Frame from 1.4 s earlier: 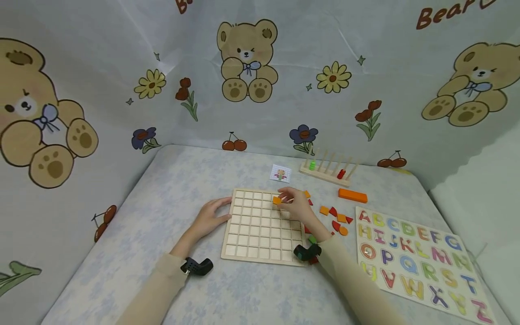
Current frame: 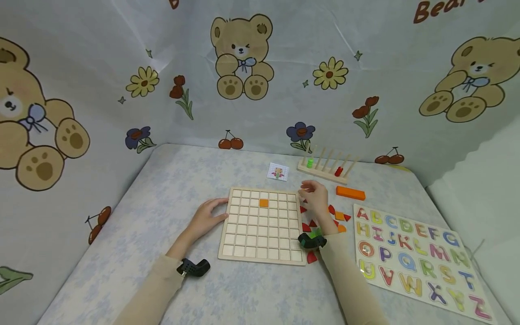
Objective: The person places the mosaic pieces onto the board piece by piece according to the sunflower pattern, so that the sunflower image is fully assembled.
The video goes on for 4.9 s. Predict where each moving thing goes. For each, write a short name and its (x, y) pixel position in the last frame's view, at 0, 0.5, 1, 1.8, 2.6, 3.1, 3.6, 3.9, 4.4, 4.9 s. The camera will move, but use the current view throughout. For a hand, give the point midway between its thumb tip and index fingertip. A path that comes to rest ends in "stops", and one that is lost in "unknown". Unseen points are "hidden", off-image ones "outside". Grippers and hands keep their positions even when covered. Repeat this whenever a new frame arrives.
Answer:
orange square tile: (304, 192) (303, 192) (281, 190) (253, 211) stops
red triangle tile: (307, 201) (307, 201) (307, 201) (307, 201) (308, 200) (309, 200) (275, 202) stops
right hand: (303, 187) (308, 191) (286, 189) (258, 209) (304, 195) (311, 197) (278, 199) (276, 201) (300, 196) (318, 205)

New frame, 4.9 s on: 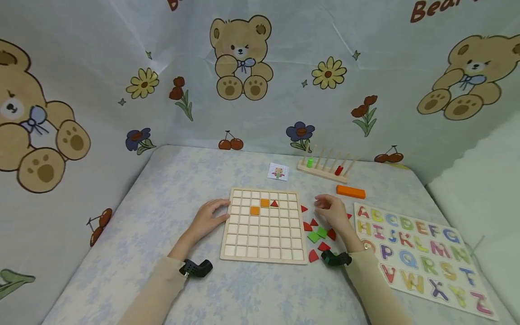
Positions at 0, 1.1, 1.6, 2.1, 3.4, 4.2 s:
red triangle tile: (304, 209) (305, 208) (306, 208) (266, 199) (256, 203) (256, 203)
right hand: (319, 204) (305, 208) (310, 206) (270, 197) (320, 201) (339, 208)

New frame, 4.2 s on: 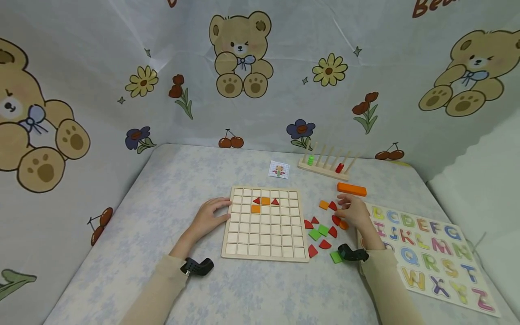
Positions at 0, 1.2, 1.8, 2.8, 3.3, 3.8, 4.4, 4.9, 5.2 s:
orange square tile: (340, 213) (278, 208) stops
orange round tile: (343, 225) (343, 225) (343, 225) (313, 212) (266, 209) stops
orange square tile: (323, 205) (323, 205) (323, 205) (323, 205) (323, 205) (323, 205) (322, 204) (285, 210) (265, 219)
right hand: (340, 206) (279, 205) (303, 206) (314, 208) (266, 207) (268, 206) (324, 200) (284, 205) (263, 217)

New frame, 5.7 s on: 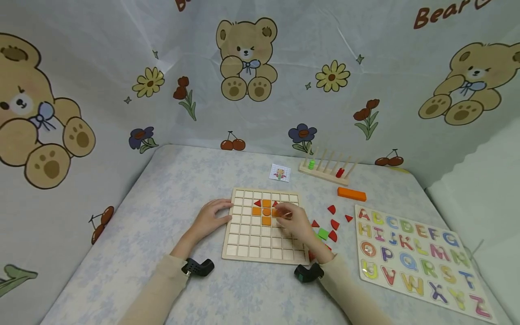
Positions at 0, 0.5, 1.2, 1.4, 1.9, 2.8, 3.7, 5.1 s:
red triangle tile: (314, 224) (314, 223) (282, 219) (277, 221) stops
red triangle tile: (349, 218) (349, 218) (349, 218) (349, 218) (349, 218) (344, 217) (258, 220) (257, 220)
right hand: (279, 213) (316, 220) (285, 218) (278, 220) (281, 218) (343, 215) (258, 218) (324, 231)

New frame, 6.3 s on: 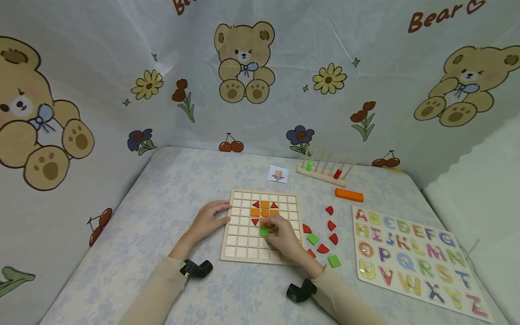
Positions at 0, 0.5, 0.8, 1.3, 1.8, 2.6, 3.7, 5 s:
green square tile: (313, 238) (313, 238) (312, 238) (277, 239) (264, 242) stops
green square tile: (334, 261) (334, 261) (334, 261) (334, 261) (334, 261) (332, 259) (264, 253) (264, 253)
right hand: (266, 231) (302, 232) (315, 239) (279, 239) (273, 240) (331, 255) (264, 251) (311, 222)

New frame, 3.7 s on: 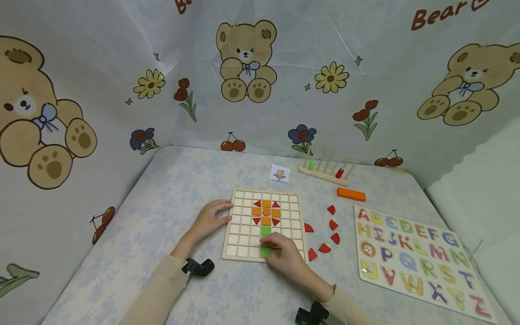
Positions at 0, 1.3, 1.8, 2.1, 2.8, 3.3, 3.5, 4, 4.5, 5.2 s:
red quarter-circle tile: (309, 228) (309, 226) (311, 222) (300, 223) (277, 232) stops
red quarter-circle tile: (331, 209) (331, 209) (331, 209) (331, 209) (331, 209) (331, 209) (321, 212) (315, 215) (288, 232) (287, 233)
right hand: (265, 250) (313, 222) (315, 220) (304, 220) (284, 225) (330, 206) (322, 209) (316, 212) (285, 229) (311, 215)

